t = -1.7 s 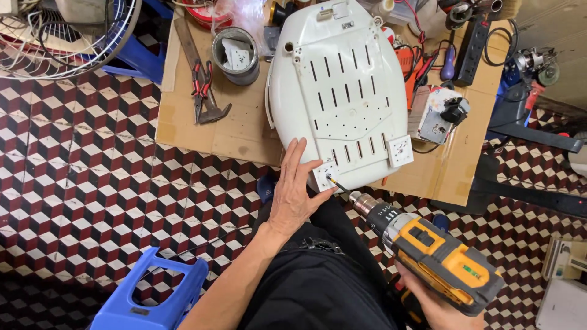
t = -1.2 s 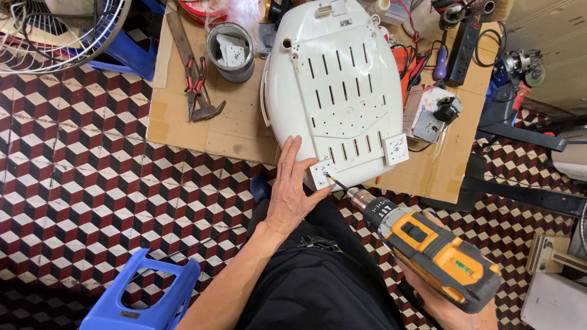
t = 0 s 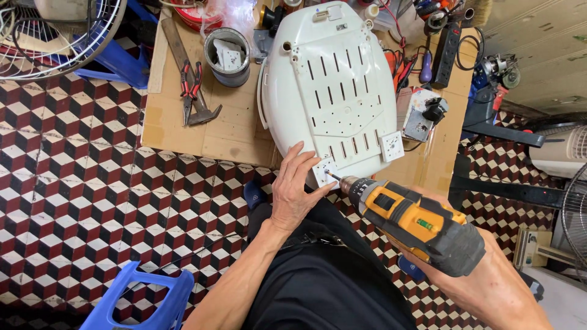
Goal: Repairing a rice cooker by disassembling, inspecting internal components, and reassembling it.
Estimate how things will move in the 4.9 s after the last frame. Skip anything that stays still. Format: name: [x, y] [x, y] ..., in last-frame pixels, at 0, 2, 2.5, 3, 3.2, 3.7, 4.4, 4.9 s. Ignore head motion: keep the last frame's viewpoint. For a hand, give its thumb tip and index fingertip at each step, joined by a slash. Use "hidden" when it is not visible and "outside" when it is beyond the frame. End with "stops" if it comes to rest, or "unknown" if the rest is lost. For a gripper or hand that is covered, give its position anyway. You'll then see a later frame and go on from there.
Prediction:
white rice cooker: [330, 93] [331, 110] [332, 113] [324, 112] [327, 108] [329, 106] [338, 105] [358, 106]
yellow and black cordless drill: [413, 220] [479, 192] [497, 257] [499, 225] [506, 219] [500, 201] [513, 195] [550, 209]
white square plastic foot: [326, 172] [225, 48] hidden hidden hidden hidden hidden hidden
white square plastic foot: [392, 147] [392, 147] [392, 147] [392, 147] [400, 161] [400, 159] [400, 157] [416, 140]
left hand: [331, 183]/[317, 161] [234, 64]/[212, 37] [357, 133]/[356, 95] [405, 180]/[403, 141] [401, 176]/[399, 145] [402, 175]/[401, 147] [404, 172]/[401, 143] [416, 157]/[406, 121]
right hand: [398, 249]/[407, 208] [494, 208]/[498, 196] [467, 260]/[475, 248] [481, 243]/[481, 228] [489, 238]/[488, 222] [492, 223]/[486, 206] [501, 221]/[493, 198] [483, 214]/[482, 183]

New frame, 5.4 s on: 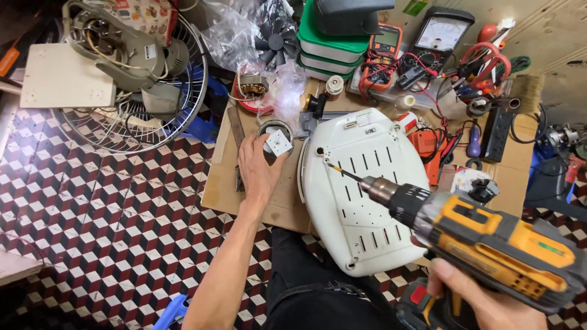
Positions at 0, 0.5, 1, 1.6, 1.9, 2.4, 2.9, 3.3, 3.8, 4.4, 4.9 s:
white rice cooker: [365, 188] [365, 188] [395, 191] [402, 195] [397, 197] [375, 193] [378, 196] [384, 200] [387, 200] [380, 194] [383, 201]
yellow and black cordless drill: [486, 243] outside [506, 262] stops
left hand: [286, 155]/[267, 136] [308, 164]/[292, 143] [318, 202]/[321, 193] [332, 226]/[333, 209] [329, 226]/[329, 215] [298, 211]/[312, 209] [300, 213]/[315, 217] [316, 234]/[327, 241] [332, 241]/[344, 250] [297, 135]/[302, 130] [308, 161]/[319, 152]
right hand: [442, 268]/[451, 242] outside/[577, 325] [522, 258]/[504, 247] [458, 225]/[437, 213] [457, 220]/[433, 211] [445, 202]/[431, 207] [447, 191]/[431, 189] [469, 176]/[438, 172] [440, 266]/[421, 265] [432, 268]/[417, 266] [457, 252]/[441, 258]

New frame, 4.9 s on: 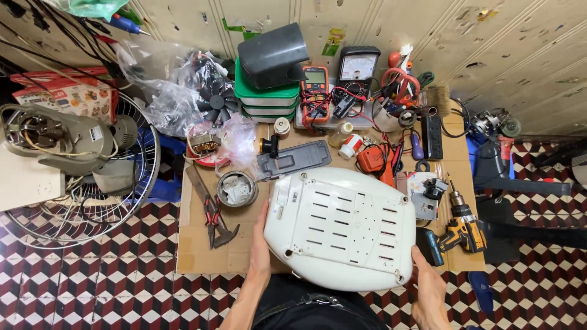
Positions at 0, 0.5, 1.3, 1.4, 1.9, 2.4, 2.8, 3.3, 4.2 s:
white rice cooker: [339, 227] [333, 243] [336, 214] [338, 210] [331, 208] [357, 209] [356, 204] [363, 200] [366, 200]
orange-handled knife: [386, 250] [386, 250] [386, 250] [386, 250] [386, 250] [385, 231] [388, 230] [447, 254] [435, 211]
left hand: [261, 214]/[270, 198] [247, 226]/[262, 218] [286, 176]/[269, 167] [291, 176]/[272, 164] [290, 166]/[269, 160] [350, 192]/[325, 169] [351, 189]/[326, 164] [381, 193]/[371, 172] [402, 184]/[368, 163]
right hand: [417, 249]/[407, 257] [408, 230]/[406, 241] [404, 197]/[398, 191] [399, 197]/[396, 190] [411, 223]/[405, 214] [392, 242]/[393, 236] [391, 242]/[397, 237] [456, 254]/[438, 245] [455, 229]/[439, 213]

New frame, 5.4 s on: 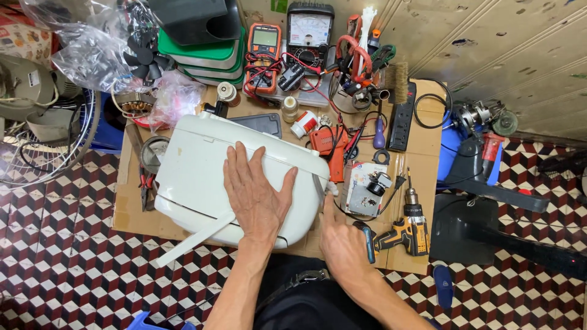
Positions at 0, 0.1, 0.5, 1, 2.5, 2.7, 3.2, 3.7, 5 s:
white rice cooker: [242, 181] [244, 181] [243, 181] [220, 180] [234, 182] [228, 176] [214, 171] [208, 170] [196, 170]
orange-handled knife: [321, 194] [320, 195] [328, 190] [298, 183] [188, 144] [194, 146] [172, 134] [191, 144] [188, 132]
left hand: [293, 171]/[258, 149] [290, 171]/[259, 150] [289, 171]/[258, 150] [223, 158]/[189, 135] [187, 145]/[182, 132] [188, 142]/[183, 130] [189, 144]/[182, 131] [188, 143]/[181, 131] [187, 149]/[175, 130]
right hand: [325, 223]/[333, 192] [320, 218]/[333, 191] [343, 211]/[343, 192] [312, 207]/[307, 177] [228, 169]/[217, 140] [231, 176]/[218, 143] [211, 173]/[196, 133] [225, 172]/[222, 146] [215, 146]/[218, 135]

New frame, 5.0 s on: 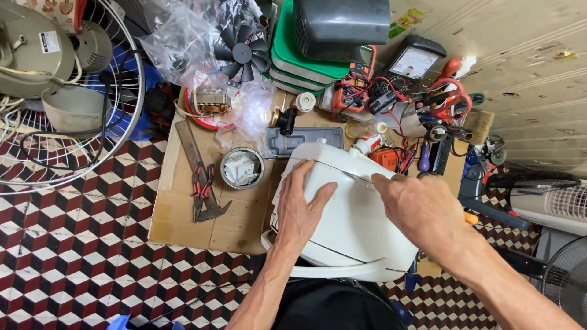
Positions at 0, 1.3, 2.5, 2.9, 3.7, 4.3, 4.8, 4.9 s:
white rice cooker: [344, 213] [372, 220] [370, 226] [369, 223] [369, 226] [353, 217] stops
orange-handled knife: [371, 182] [430, 231] [422, 241] [420, 235] [434, 229] [429, 238] [432, 230] [426, 230]
left hand: [333, 188]/[308, 162] [334, 188]/[317, 163] [337, 191]/[318, 166] [339, 190]/[319, 166] [333, 191]/[316, 165] [313, 180]/[301, 158] stops
right hand: [385, 196]/[377, 181] [439, 256]/[444, 233] [419, 258]/[435, 241] [423, 248]/[424, 239] [452, 243]/[442, 231] [445, 253]/[438, 242] [445, 240]/[438, 233] [436, 241]/[432, 233]

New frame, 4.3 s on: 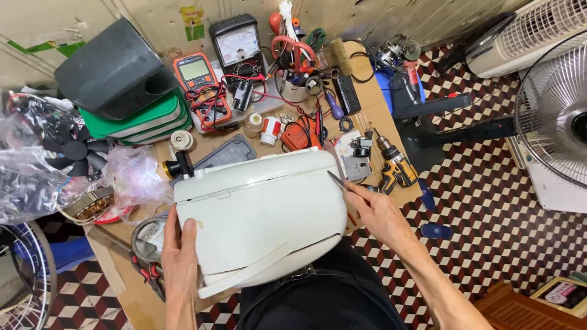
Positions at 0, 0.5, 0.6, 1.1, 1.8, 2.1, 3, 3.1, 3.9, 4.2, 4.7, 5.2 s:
white rice cooker: [260, 218] [260, 216] [263, 218] [263, 220] [264, 217] [264, 217] [266, 208] [265, 209] [246, 221] [281, 233] [305, 230] [313, 214]
orange-handled knife: [341, 184] [340, 175] [337, 178] [343, 175] [340, 179] [341, 179] [365, 216] [365, 216] [365, 216] [365, 216] [365, 216] hidden
left hand: [190, 222]/[177, 205] [191, 222]/[177, 206] [191, 222]/[177, 206] [190, 220]/[178, 204] [188, 211]/[177, 196] [190, 209]/[178, 192] [177, 187]/[195, 184] [176, 185]/[200, 185] [185, 213]/[169, 195] [254, 207]/[225, 188] [302, 208]/[244, 206] [221, 234]/[197, 219]
right hand: [351, 193]/[349, 183] [347, 182]/[345, 175] [341, 187]/[342, 178] [351, 172]/[353, 176] [346, 178]/[348, 176] [352, 182]/[354, 188] [335, 158]/[334, 180] [335, 159]/[335, 182] [302, 167]/[292, 172] [309, 165]/[299, 167] [350, 184]/[331, 155] [363, 148]/[349, 140]

